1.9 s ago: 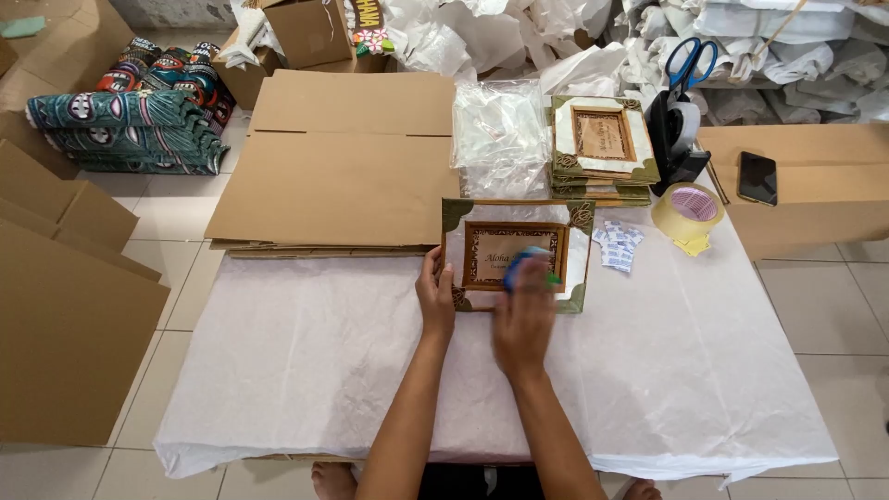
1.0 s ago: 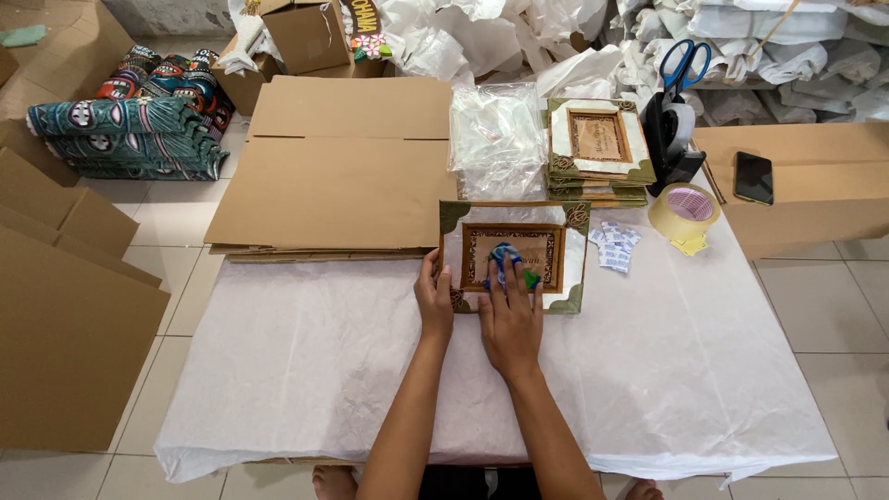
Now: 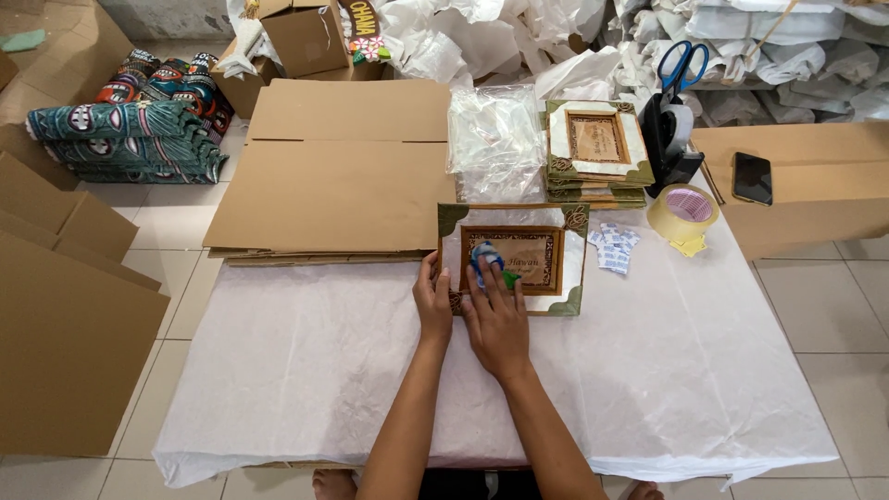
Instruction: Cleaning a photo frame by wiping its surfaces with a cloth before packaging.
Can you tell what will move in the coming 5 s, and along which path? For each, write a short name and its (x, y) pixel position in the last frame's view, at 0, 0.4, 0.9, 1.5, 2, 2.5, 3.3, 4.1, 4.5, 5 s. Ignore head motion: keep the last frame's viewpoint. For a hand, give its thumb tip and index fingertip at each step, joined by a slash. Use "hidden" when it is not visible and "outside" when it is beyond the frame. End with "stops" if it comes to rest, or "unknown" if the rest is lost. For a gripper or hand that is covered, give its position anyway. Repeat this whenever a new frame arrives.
blue and green patterned cloth: (489, 265) (527, 270) (513, 263) (528, 266) (491, 266) (526, 267) (509, 260) (486, 257) (522, 258) (482, 250)
right hand: (463, 301)/(464, 267) (499, 288)/(514, 258) (477, 295)/(489, 256) (499, 288)/(514, 258) (462, 304)/(465, 270) (498, 290)/(511, 261) (481, 287)/(490, 255) (460, 287)/(463, 253) (493, 275)/(508, 246) (457, 283)/(462, 248)

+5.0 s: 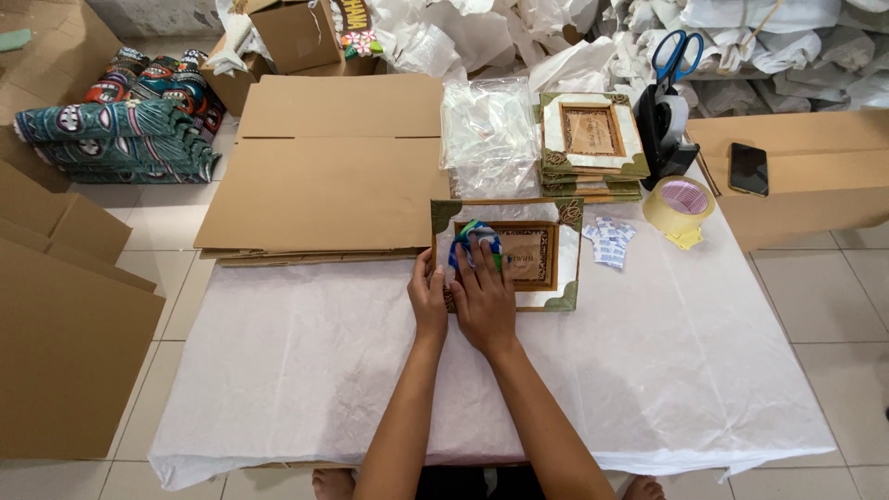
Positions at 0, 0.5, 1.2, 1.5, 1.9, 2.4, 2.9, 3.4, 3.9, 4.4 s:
blue and green patterned cloth: (475, 246) (510, 244) (527, 264) (490, 266) (471, 250) (521, 245) (484, 244) (528, 251) (474, 253) (530, 253)
right hand: (451, 280)/(455, 245) (483, 264)/(498, 235) (492, 290)/(517, 264) (462, 300)/(478, 268) (443, 286)/(448, 250) (490, 266)/(507, 235) (456, 279)/(461, 245) (502, 267)/(516, 239) (454, 288)/(458, 256) (502, 278)/(524, 251)

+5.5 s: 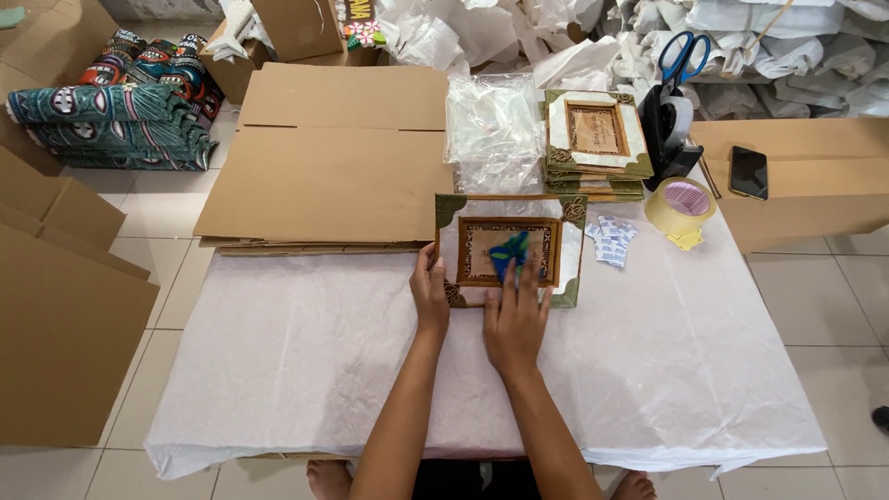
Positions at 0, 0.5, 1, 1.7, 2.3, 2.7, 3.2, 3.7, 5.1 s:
blue and green patterned cloth: (511, 256) (547, 255) (482, 263) (504, 273) (537, 278) (492, 279) (514, 274) (523, 267) (517, 237)
right hand: (489, 286)/(509, 256) (508, 282)/(544, 258) (478, 299)/(471, 268) (496, 280)/(511, 271) (539, 296)/(531, 275) (482, 292)/(480, 276) (514, 294)/(510, 276) (524, 285)/(517, 269) (519, 255)/(520, 236)

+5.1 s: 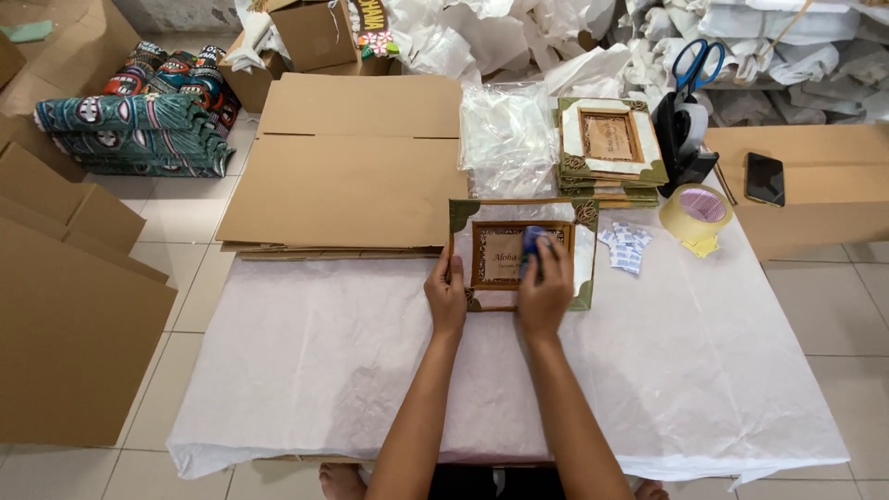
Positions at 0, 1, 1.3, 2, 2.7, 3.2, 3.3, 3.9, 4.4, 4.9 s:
blue and green patterned cloth: (533, 243) (581, 251) (546, 218) (516, 217) (465, 255) (468, 301) (475, 311) (517, 317) (534, 313) (589, 311)
left hand: (456, 254)/(452, 240) (458, 255)/(454, 240) (458, 256)/(454, 240) (442, 256)/(451, 239) (426, 262)/(457, 242) (437, 257)/(457, 238) (437, 255)/(457, 237) (458, 257)/(452, 243) stops
right hand: (535, 260)/(536, 242) (584, 263)/(586, 239) (538, 236)/(540, 214) (515, 237)/(518, 209) (476, 272)/(463, 250) (466, 316)/(456, 310) (480, 324)/(467, 316) (523, 326)/(513, 322) (529, 324)/(528, 315) (589, 327)/(592, 312)

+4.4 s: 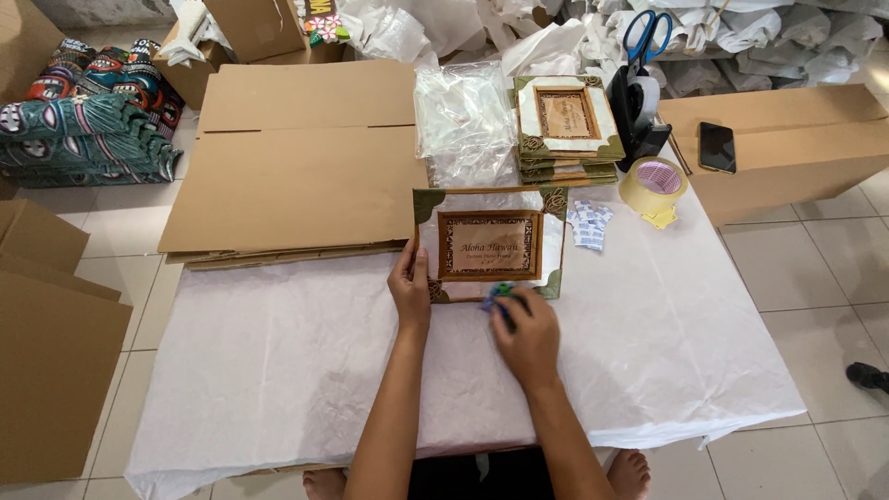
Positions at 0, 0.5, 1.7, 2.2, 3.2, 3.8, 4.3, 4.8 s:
white photo frame with green corners: (489, 246) (488, 245) (489, 246) (489, 247) (556, 258) (500, 276) stops
blue and green patterned cloth: (501, 299) (556, 292) (576, 258) (578, 249) (649, 322) (464, 349) (473, 301) (526, 322)
left hand: (422, 249)/(414, 234) (419, 247)/(413, 234) (417, 250)/(411, 235) (417, 251)/(413, 236) (494, 271)/(468, 229) (436, 289)/(454, 295) (423, 265)/(422, 258) (418, 273)/(425, 258)
right hand: (497, 309)/(496, 301) (557, 307)/(558, 292) (574, 269)/(571, 253) (580, 260)/(577, 243) (619, 298)/(636, 290) (463, 360)/(447, 341) (463, 320)/(448, 295) (526, 349)/(510, 315)

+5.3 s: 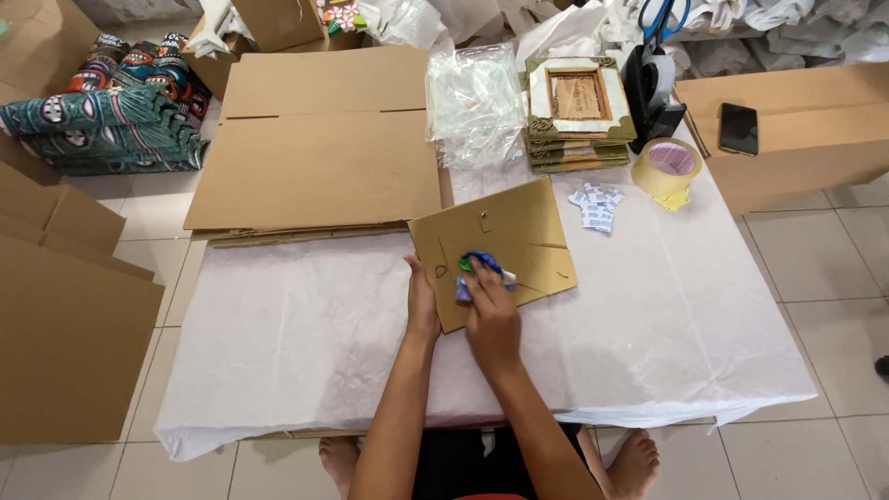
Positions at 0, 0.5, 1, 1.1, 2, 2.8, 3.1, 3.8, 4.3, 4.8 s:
blue and green patterned cloth: (481, 275) (482, 262) (447, 261) (450, 272) (531, 223) (560, 252) (584, 271) (605, 294) (545, 286) (490, 275)
right hand: (474, 293)/(462, 273) (484, 279)/(471, 257) (436, 280)/(420, 264) (442, 289)/(424, 275) (531, 243)/(527, 208) (549, 280)/(555, 240) (591, 290)/(587, 265) (604, 311)/(606, 291) (554, 303)/(540, 284) (498, 298)/(486, 275)

